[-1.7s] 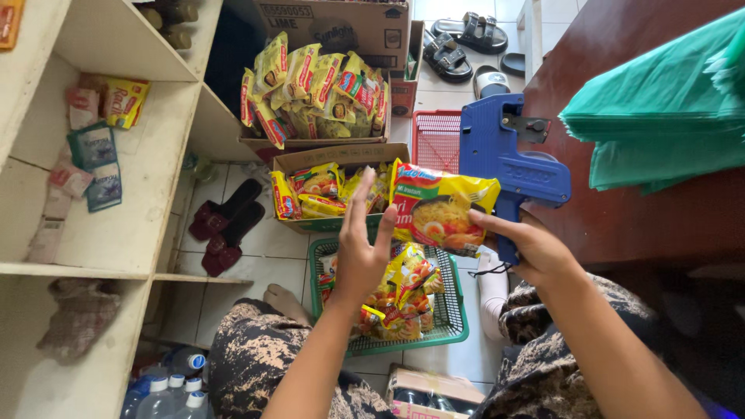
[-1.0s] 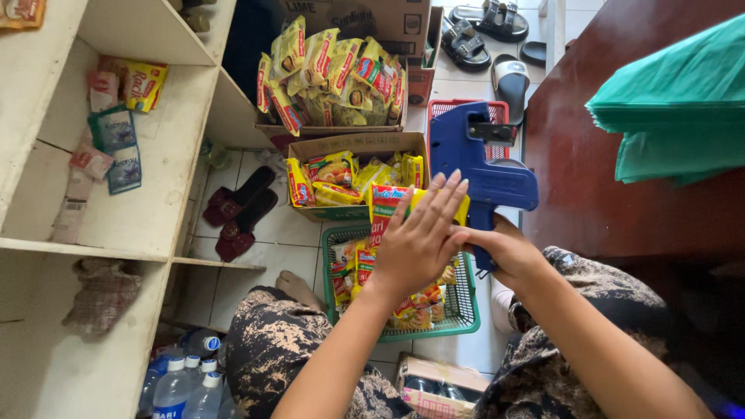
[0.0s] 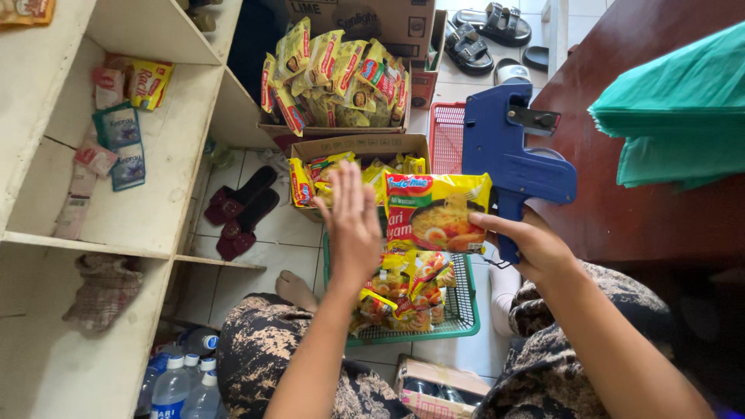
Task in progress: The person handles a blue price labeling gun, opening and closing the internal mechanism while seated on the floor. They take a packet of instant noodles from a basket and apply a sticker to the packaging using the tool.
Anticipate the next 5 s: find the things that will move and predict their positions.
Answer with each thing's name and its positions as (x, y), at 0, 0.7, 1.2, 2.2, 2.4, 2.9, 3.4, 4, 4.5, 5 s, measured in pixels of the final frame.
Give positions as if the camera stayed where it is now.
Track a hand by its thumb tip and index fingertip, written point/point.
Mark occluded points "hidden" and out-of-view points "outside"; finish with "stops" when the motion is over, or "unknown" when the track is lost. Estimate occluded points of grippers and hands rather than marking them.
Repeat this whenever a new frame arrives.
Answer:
blue price labeling gun: (512, 161) (511, 164) (515, 163) (525, 159) (523, 171) (475, 205) (455, 207) (455, 206) (471, 205) (467, 164)
yellow instant noodle packet: (436, 212) (439, 211) (430, 208) (421, 204) (395, 177) (381, 169) (388, 169) (387, 164) (364, 157) (391, 229)
left hand: (375, 190)/(363, 156) (398, 211)/(399, 198) (387, 208)/(385, 191) (372, 192)/(367, 198) (353, 182)/(350, 189) (341, 181)/(341, 183) (351, 179)/(350, 182) (353, 179)/(353, 182) (325, 178)/(325, 178) (351, 223)/(349, 224)
right hand: (475, 216)/(467, 199) (477, 216)/(467, 206) (483, 216)/(474, 200) (486, 214)/(492, 200) (481, 222)/(486, 218) (454, 243)/(464, 229) (442, 251)/(446, 227) (440, 250)/(445, 227) (453, 254)/(455, 242) (438, 219)/(446, 213)

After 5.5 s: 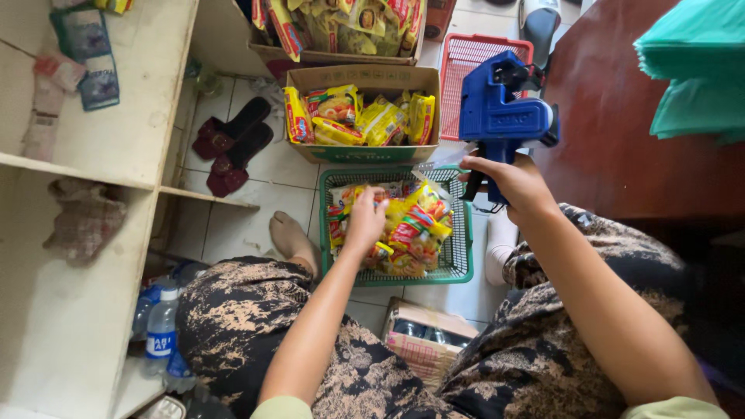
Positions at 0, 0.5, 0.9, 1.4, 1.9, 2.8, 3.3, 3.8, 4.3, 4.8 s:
blue price labeling gun: (503, 114) (535, 110) (521, 116) (528, 95) (531, 80) (559, 95) (560, 96) (561, 94) (577, 90) (569, 89)
yellow instant noodle packet: (416, 216) (431, 224) stops
yellow instant noodle packet: (421, 119) (421, 119) (422, 116) (417, 100) (451, 158) (472, 174) (469, 173) (466, 170) (471, 164) (462, 165)
left hand: (387, 204)/(383, 195) (419, 134)/(413, 117) (437, 120)/(421, 112) (391, 83)/(391, 85) (417, 109)/(432, 109) (442, 129)/(454, 125) (454, 141)/(456, 136) (445, 132)/(449, 128) (443, 129)/(450, 122) (437, 124)/(445, 117)
right hand: (470, 159)/(472, 155) (499, 153)/(499, 150) (492, 156)/(490, 156) (496, 136)/(496, 135) (496, 138)/(495, 128) (513, 164)/(514, 151) (516, 155)/(512, 143) (512, 157)/(508, 141) (516, 159)/(522, 135) (515, 154)/(519, 138)

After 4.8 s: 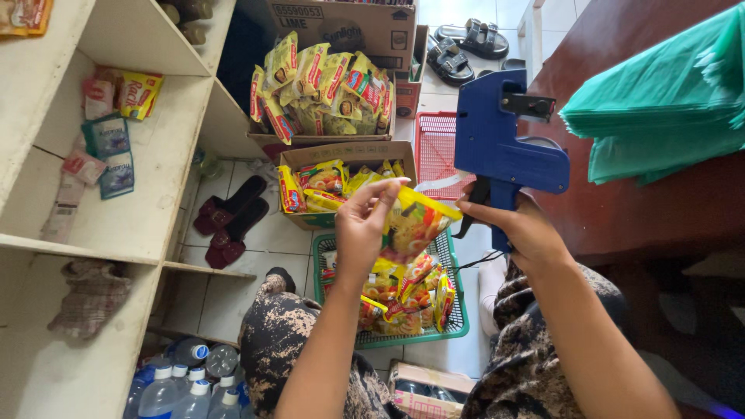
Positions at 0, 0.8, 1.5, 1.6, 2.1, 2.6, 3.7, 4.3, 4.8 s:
blue price labeling gun: (505, 148) (503, 159) (526, 155) (525, 155) (512, 160) (511, 164) (515, 155) (486, 159) (502, 156)
yellow instant noodle packet: (417, 223) (432, 209) (446, 207) (446, 210) (427, 214) (422, 213) (416, 209) (418, 217) (431, 210)
left hand: (393, 186)/(401, 179) (406, 182)/(406, 172) (378, 199)/(364, 182) (365, 198)/(360, 181) (373, 197)/(377, 193) (360, 184)/(369, 187) (365, 187)/(374, 182) (368, 189)/(380, 192) (452, 251)/(431, 185)
right hand: (468, 207)/(470, 191) (468, 214)/(463, 197) (498, 216)/(485, 185) (495, 220)/(485, 184) (485, 215)/(476, 195) (481, 214)/(471, 198) (478, 209)/(471, 194) (456, 216)/(455, 199) (466, 210)/(460, 195)

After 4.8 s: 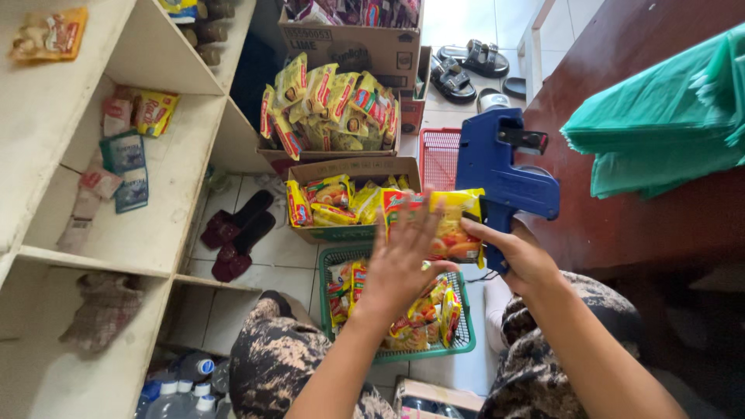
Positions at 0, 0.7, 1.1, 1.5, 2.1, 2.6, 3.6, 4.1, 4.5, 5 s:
blue price labeling gun: (503, 175) (518, 184) (512, 180) (505, 182) (510, 187) (495, 220) (457, 232) (457, 227) (458, 231) (444, 237)
yellow instant noodle packet: (434, 226) (447, 226) (442, 223) (438, 228) (410, 228) (373, 217) (361, 202) (364, 199) stops
left hand: (455, 266)/(435, 202) (393, 220)/(397, 214) (392, 214)/(405, 220) (389, 216)/(403, 220) (369, 218)/(380, 220) (335, 215)/(346, 219) (331, 208)/(344, 209) (334, 208)/(347, 210) (338, 207)/(349, 211) (341, 206)/(353, 211)
right hand: (469, 226)/(463, 211) (486, 226)/(476, 213) (481, 227)/(472, 218) (475, 230)/(467, 220) (476, 233)/(471, 220) (468, 265)/(468, 264) (440, 282)/(446, 265) (439, 270)/(447, 258) (442, 270)/(449, 257) (427, 278)/(433, 262)

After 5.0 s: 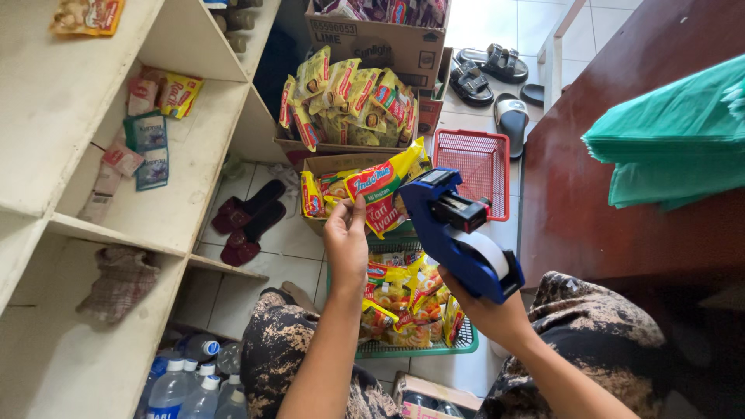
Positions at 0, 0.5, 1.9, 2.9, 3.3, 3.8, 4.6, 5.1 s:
blue price labeling gun: (460, 233) (455, 233) (497, 209) (423, 174) (441, 174) (474, 179) (501, 182) (507, 187)
yellow instant noodle packet: (388, 187) (388, 188) (415, 273) (431, 320) stops
yellow instant noodle packet: (312, 196) (312, 196) (312, 196) (312, 196) (313, 184) (343, 174) (419, 243) (437, 239)
left hand: (359, 197)/(370, 202) (361, 199)/(372, 205) (393, 260)/(389, 269) (331, 209)/(325, 197) (330, 198)/(310, 188) (328, 170)/(319, 163) (395, 224)/(400, 212) (407, 210)/(412, 201)
right hand: (441, 273)/(447, 257) (442, 270)/(446, 252) (478, 246)/(475, 251) (397, 204)/(389, 205) (415, 199)/(410, 201) (445, 202)/(440, 199) (467, 225)/(466, 210) (469, 230)/(465, 221)

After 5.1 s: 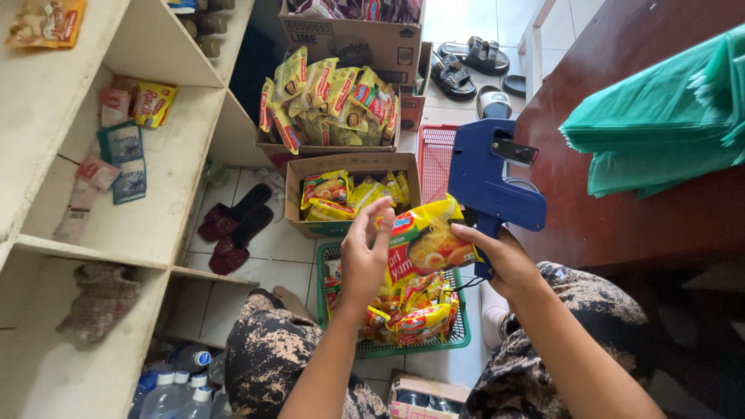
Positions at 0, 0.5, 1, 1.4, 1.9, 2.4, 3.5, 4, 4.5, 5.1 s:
blue price labeling gun: (492, 184) (513, 181) (507, 180) (523, 179) (527, 180) (526, 176) (528, 172) (506, 185) (510, 188) (501, 190)
yellow instant noodle packet: (424, 241) (438, 229) (434, 230) (439, 234) (432, 237) (428, 237) (417, 231) (417, 226) (416, 221) (413, 226)
left hand: (392, 213)/(398, 203) (438, 250)/(404, 190) (471, 263)/(452, 201) (369, 196)/(382, 182) (394, 209)/(396, 203) (388, 208)/(390, 203) (363, 199)/(372, 198) (362, 199)/(371, 197) (376, 217)/(376, 215) (370, 217)/(374, 220)
right hand: (457, 229)/(453, 219) (472, 226)/(467, 213) (469, 232)/(463, 213) (479, 234)/(476, 213) (484, 232)/(484, 214) (484, 232)/(486, 218) (482, 223)/(485, 212) (461, 245)/(468, 228) (465, 244)/(470, 229) (457, 244)/(465, 233)

